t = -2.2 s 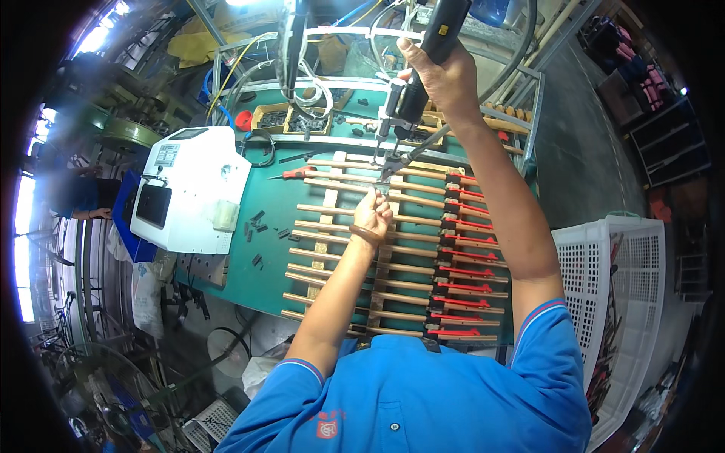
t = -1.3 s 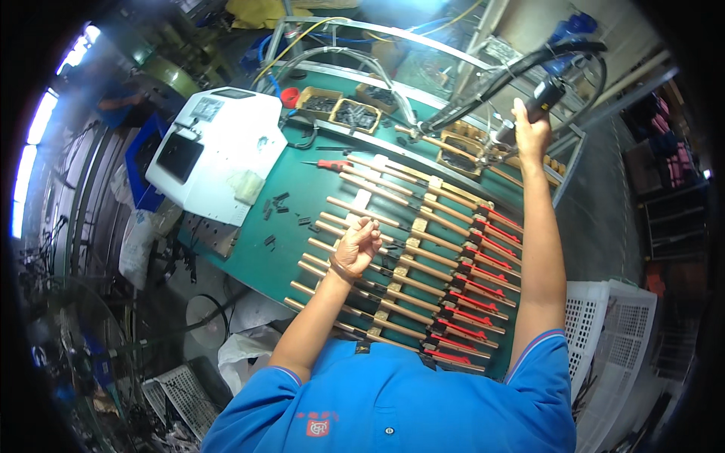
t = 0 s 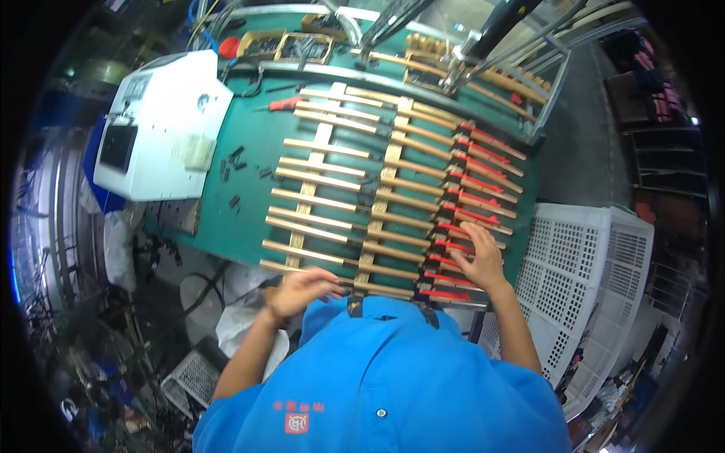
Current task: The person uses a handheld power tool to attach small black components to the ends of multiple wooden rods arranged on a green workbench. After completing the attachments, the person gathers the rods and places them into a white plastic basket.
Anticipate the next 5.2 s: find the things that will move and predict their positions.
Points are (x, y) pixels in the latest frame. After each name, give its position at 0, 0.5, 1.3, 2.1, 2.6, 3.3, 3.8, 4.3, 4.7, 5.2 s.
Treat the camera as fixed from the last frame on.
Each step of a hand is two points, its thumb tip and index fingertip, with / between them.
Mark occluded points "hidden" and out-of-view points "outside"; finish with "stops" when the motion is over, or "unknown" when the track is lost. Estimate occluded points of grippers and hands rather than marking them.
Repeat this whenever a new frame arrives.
bundle of rods with red and black fittings: (391, 198) (386, 195) (397, 181) (404, 180) (405, 186) (402, 191) (414, 188) (420, 192) (426, 218) (611, 332)
left hand: (324, 281)/(331, 274) (395, 278)/(397, 276) (391, 225)/(396, 221) (421, 201)/(424, 207) (420, 215)/(420, 215) (415, 208)/(420, 207) (412, 204)/(420, 197) (423, 204)/(431, 194) (421, 237)/(443, 225) (592, 379)/(604, 330)
right hand: (457, 249)/(466, 224) (465, 293)/(456, 275) (479, 285)/(474, 248) (470, 153)/(480, 133) (483, 172)/(473, 155) (477, 192)/(472, 162) (480, 191)/(463, 159) (486, 229)/(468, 171) (494, 262)/(478, 213) (608, 362)/(649, 351)

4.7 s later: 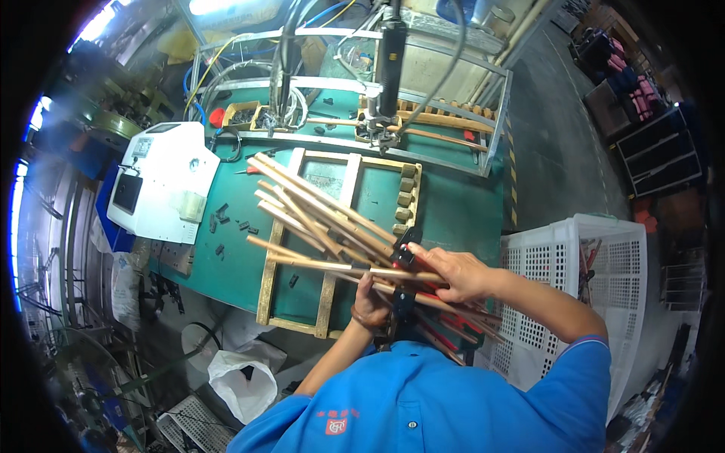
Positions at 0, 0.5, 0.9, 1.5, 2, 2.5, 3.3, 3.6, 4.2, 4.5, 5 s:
bundle of rods with red and black fittings: (376, 258) (584, 351) (650, 297) (575, 271) (589, 279) hidden hidden hidden hidden hidden hidden
small black plastic clips: hidden hidden hidden hidden hidden (325, 242) (325, 242) (327, 234) (302, 260) (220, 252) (219, 245)
left hand: (365, 273)/(390, 263) (523, 393)/(528, 332) (677, 303)/(670, 297) (584, 270)/(585, 247) (580, 312)/(590, 301) (294, 270)/(293, 261) (311, 258)/(304, 254) (331, 238)/(327, 227) (304, 255)/(299, 249) (226, 257)/(220, 250) (256, 229)/(255, 224)
right hand: (440, 291)/(413, 245) (577, 376)/(628, 351) (633, 335)/(647, 318) (578, 273)/(570, 278) (594, 289)/(591, 286) (391, 229)/(389, 224) (369, 216)/(371, 212) (374, 215)/(373, 210) (248, 217)/(248, 214) (276, 220)/(278, 215) (299, 253)/(303, 253)

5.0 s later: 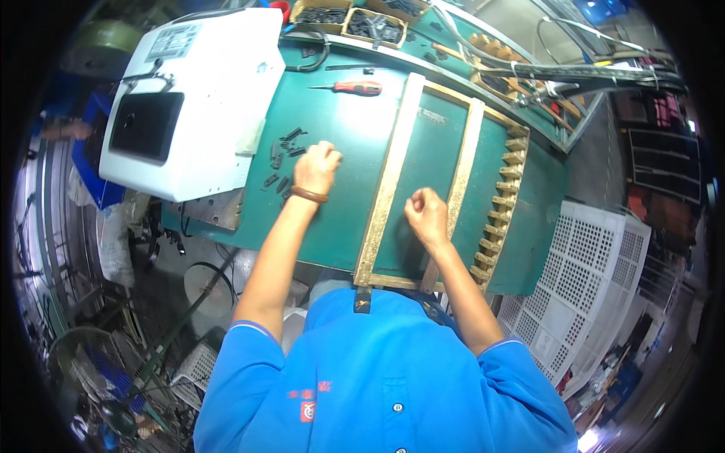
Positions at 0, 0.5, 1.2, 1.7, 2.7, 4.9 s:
bundle of rods with red and black fittings: hidden hidden hidden (348, 404) (344, 383) (484, 305)
left hand: (336, 163)/(337, 158) (286, 178)/(287, 165) (352, 351)/(348, 349) (394, 380)/(392, 378) (337, 372)/(352, 365) (463, 270)/(470, 256)
right hand: (405, 201)/(411, 201) (423, 195)/(422, 192) (315, 163)/(313, 141) (372, 372)/(368, 373) (354, 367)/(341, 355) (508, 298)/(490, 267)

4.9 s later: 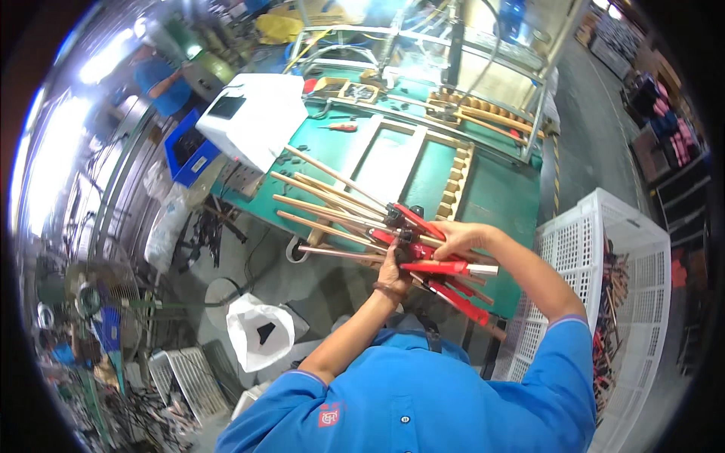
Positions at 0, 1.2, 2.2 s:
bundle of rods with red and black fittings: (387, 236) (392, 178) (415, 173)
left hand: (396, 239)/(410, 236) (378, 189)/(387, 187) (400, 139)/(404, 133)
right hand: (437, 259)/(421, 236) (471, 225)/(463, 201) (494, 172)/(488, 162)

